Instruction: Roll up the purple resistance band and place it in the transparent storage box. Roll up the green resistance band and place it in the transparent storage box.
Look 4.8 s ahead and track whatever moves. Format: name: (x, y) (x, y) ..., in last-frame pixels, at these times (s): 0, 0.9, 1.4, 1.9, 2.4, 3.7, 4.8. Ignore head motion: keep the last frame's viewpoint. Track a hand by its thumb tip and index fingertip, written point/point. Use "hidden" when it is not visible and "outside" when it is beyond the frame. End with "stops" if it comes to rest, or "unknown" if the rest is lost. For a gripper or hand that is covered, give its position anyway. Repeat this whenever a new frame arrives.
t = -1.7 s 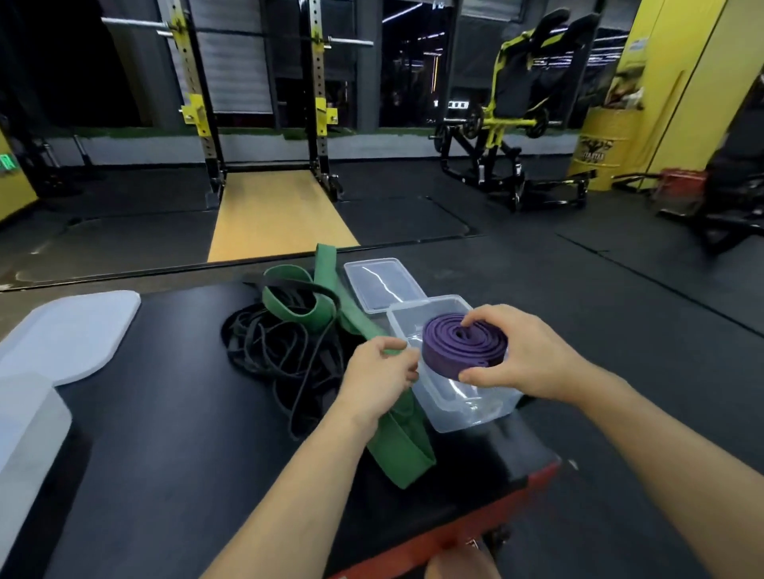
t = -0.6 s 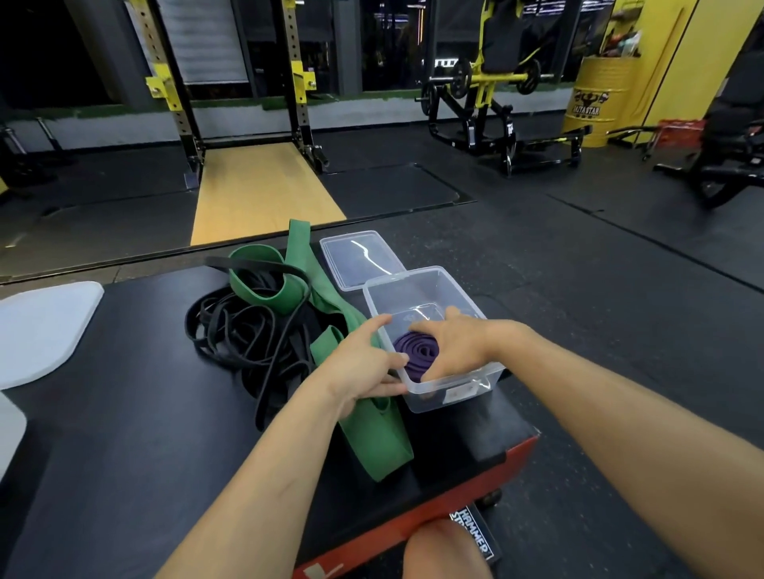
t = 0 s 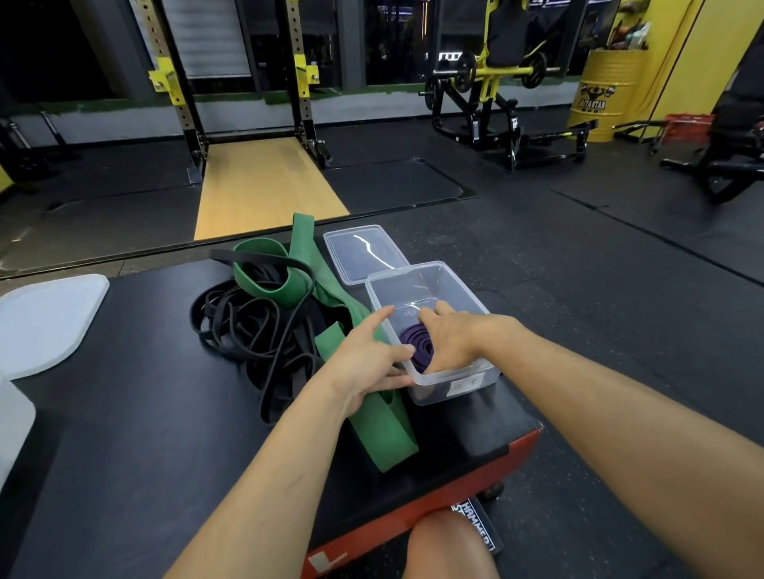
purple resistance band: (418, 346) (431, 351) (437, 357) (434, 365) (440, 346) stops
green resistance band: (340, 313) (340, 313) (340, 313) (340, 313) (332, 312) (220, 284) (174, 371)
left hand: (413, 353)/(395, 305) (413, 352)/(394, 306) (414, 351)/(394, 305) (412, 350)/(391, 304) (361, 342)/(358, 323) (96, 317)/(142, 278) (59, 429)/(71, 439)
right hand: (417, 401)/(420, 324) (414, 373)/(404, 335) (408, 365)/(396, 338) (409, 357)/(400, 361) (388, 313)/(383, 320) (297, 241)/(257, 261) (170, 325)/(150, 300)

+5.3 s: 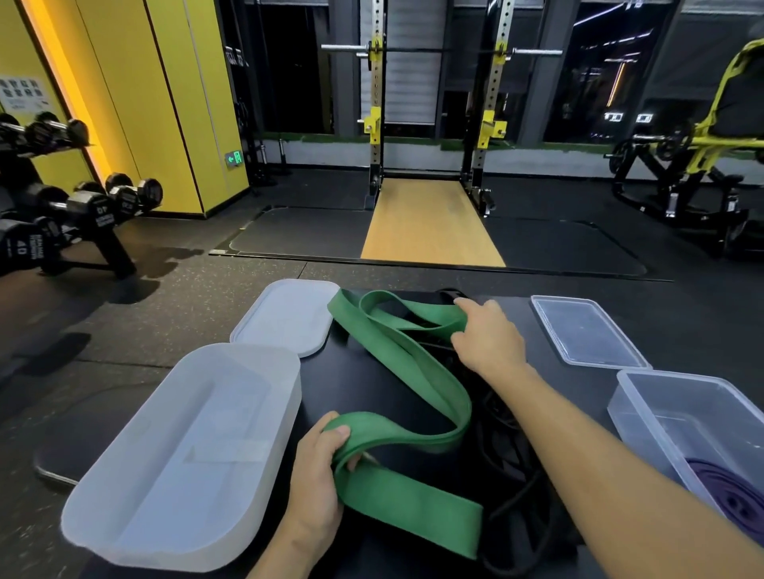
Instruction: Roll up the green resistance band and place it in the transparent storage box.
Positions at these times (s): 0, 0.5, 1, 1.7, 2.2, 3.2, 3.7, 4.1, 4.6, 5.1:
green resistance band: (418, 394) (416, 386) (421, 398) (423, 397) (427, 408) (434, 433) (428, 432) (455, 409) (458, 390) (394, 393)
bunch of black resistance bands: (507, 448) (507, 448) (492, 406) (522, 423) (540, 413) (570, 427) stops
left hand: (356, 435)/(351, 446) (354, 432)/(347, 451) (357, 437)/(355, 453) (351, 432)/(359, 448) (361, 436)/(369, 452) (407, 511)/(359, 534) (369, 471)/(374, 454) (416, 458)/(416, 459) (453, 419)/(452, 407) (386, 384)/(386, 369)
right hand: (466, 329)/(457, 301) (441, 323)/(435, 277) (447, 381)/(438, 360) (478, 372)/(479, 346) (547, 454)/(536, 431) (446, 484)/(471, 516) outside/(446, 539) (512, 516)/(496, 508) (499, 505)/(472, 471) (493, 509)/(470, 455)

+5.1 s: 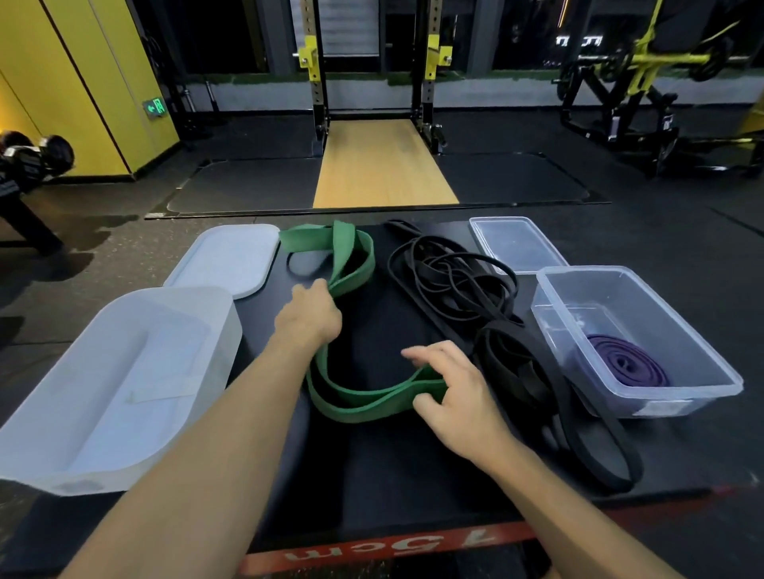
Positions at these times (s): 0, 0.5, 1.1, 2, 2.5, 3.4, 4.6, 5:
green resistance band: (334, 316) (350, 314) (356, 339) (356, 342) (358, 340) (354, 383) stops
left hand: (325, 309)/(325, 296) (341, 337)/(327, 310) (363, 345)/(345, 306) (389, 374)/(356, 356) (375, 370)/(361, 378) (374, 507)/(351, 519) (371, 512)/(367, 508) (372, 516)/(374, 481)
right hand: (423, 397)/(402, 356) (425, 398)/(402, 366) (376, 503)/(349, 448) (379, 516)/(366, 478) (371, 495)/(371, 494) (380, 500)/(385, 508) (392, 527)/(381, 485) (390, 504)/(383, 480)

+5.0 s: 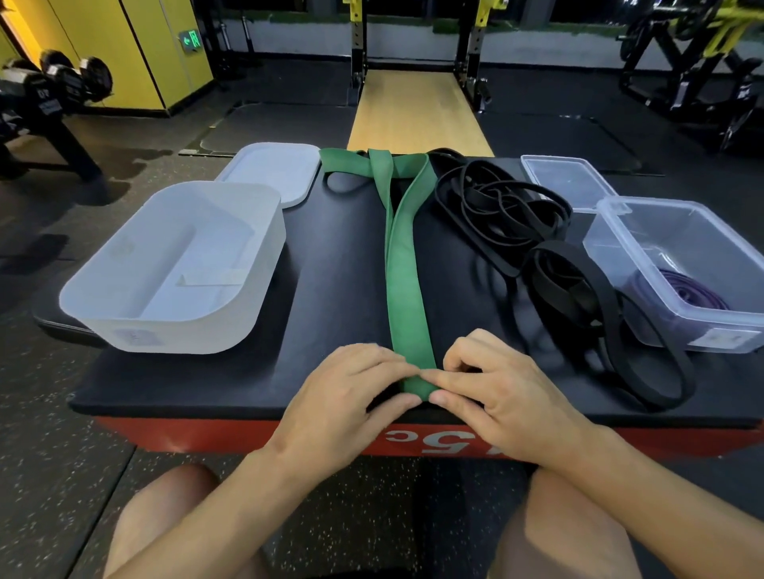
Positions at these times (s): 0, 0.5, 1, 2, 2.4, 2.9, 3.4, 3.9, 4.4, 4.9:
green resistance band: (402, 269) (401, 265) (400, 262) (402, 258) (401, 250) (400, 244) (397, 236) (397, 228) (400, 219) (401, 214)
left hand: (415, 394)/(417, 367) (417, 382)/(400, 385) (415, 383)/(407, 370) (414, 345)/(403, 355) (412, 333)/(414, 330) (413, 345)/(415, 320) (403, 306)/(408, 292) (402, 308)/(400, 289) (390, 268)/(395, 268) (398, 256)/(397, 264)
right hand: (433, 387)/(424, 370) (433, 392)/(425, 357) (423, 387)/(415, 373) (425, 348)/(416, 345) (420, 361)/(408, 341) (422, 333)/(408, 312) (416, 331)/(404, 302) (412, 310)/(400, 283) (405, 286)/(404, 277) (400, 297)/(400, 258)

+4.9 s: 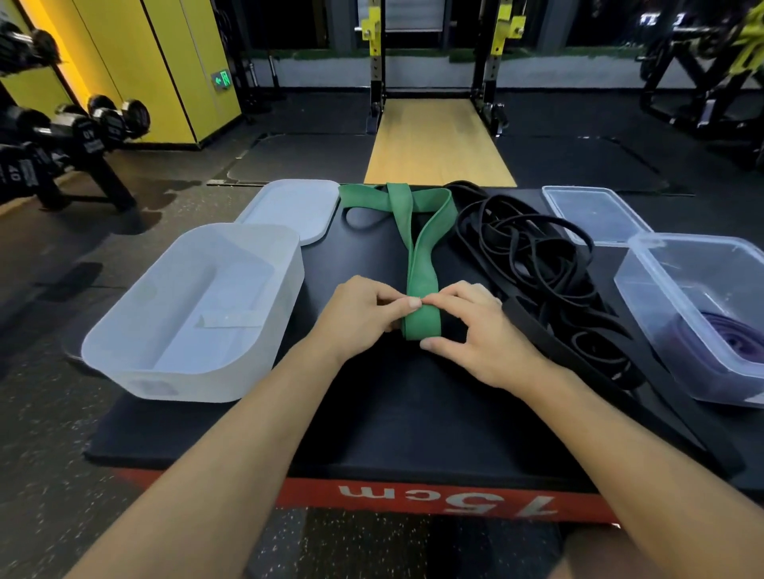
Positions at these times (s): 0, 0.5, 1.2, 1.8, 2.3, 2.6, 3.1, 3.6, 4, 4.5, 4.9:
green resistance band: (420, 257) (427, 247) (439, 289) (430, 291) (426, 294) (432, 299) (426, 296) (423, 304) (420, 307) (419, 306) (429, 307)
left hand: (417, 301)/(416, 308) (439, 312)/(411, 314) (424, 363)/(409, 340) (388, 345)/(373, 346) (403, 376)/(394, 373) (405, 374)/(391, 373) (413, 380)/(417, 356) (388, 381)/(387, 369) (391, 386)/(393, 368) (389, 378)/(393, 364) (400, 385)/(409, 355)
right hand: (420, 344)/(419, 301) (427, 333)/(422, 306) (399, 387)/(401, 354) (381, 408)/(396, 365) (371, 423)/(415, 367) (408, 411)/(392, 360) (394, 422)/(419, 376) (371, 419)/(416, 380) (416, 411)/(389, 346) (404, 426)/(403, 370) (349, 424)/(414, 381)

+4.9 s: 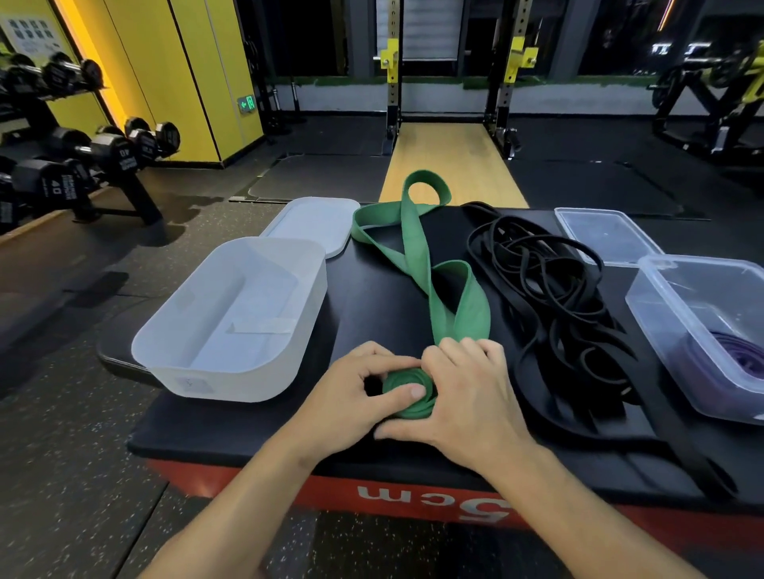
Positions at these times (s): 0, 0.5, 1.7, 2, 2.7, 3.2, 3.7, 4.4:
green resistance band: (448, 316) (439, 317) (440, 319) (437, 322) (431, 319) (424, 316) stops
left hand: (420, 389)/(428, 362) (422, 395)/(381, 358) (400, 381)/(402, 363) (402, 382)/(404, 363) (401, 381)/(398, 343) (397, 370)/(395, 369) (400, 373)/(394, 348) (401, 384)/(378, 352)
right hand: (372, 422)/(433, 386) (423, 426)/(392, 346) (424, 425)/(450, 367) (427, 424)/(423, 365) (430, 404)/(403, 337) (405, 442)/(401, 372) (372, 382)/(431, 370) (407, 412)/(386, 336)

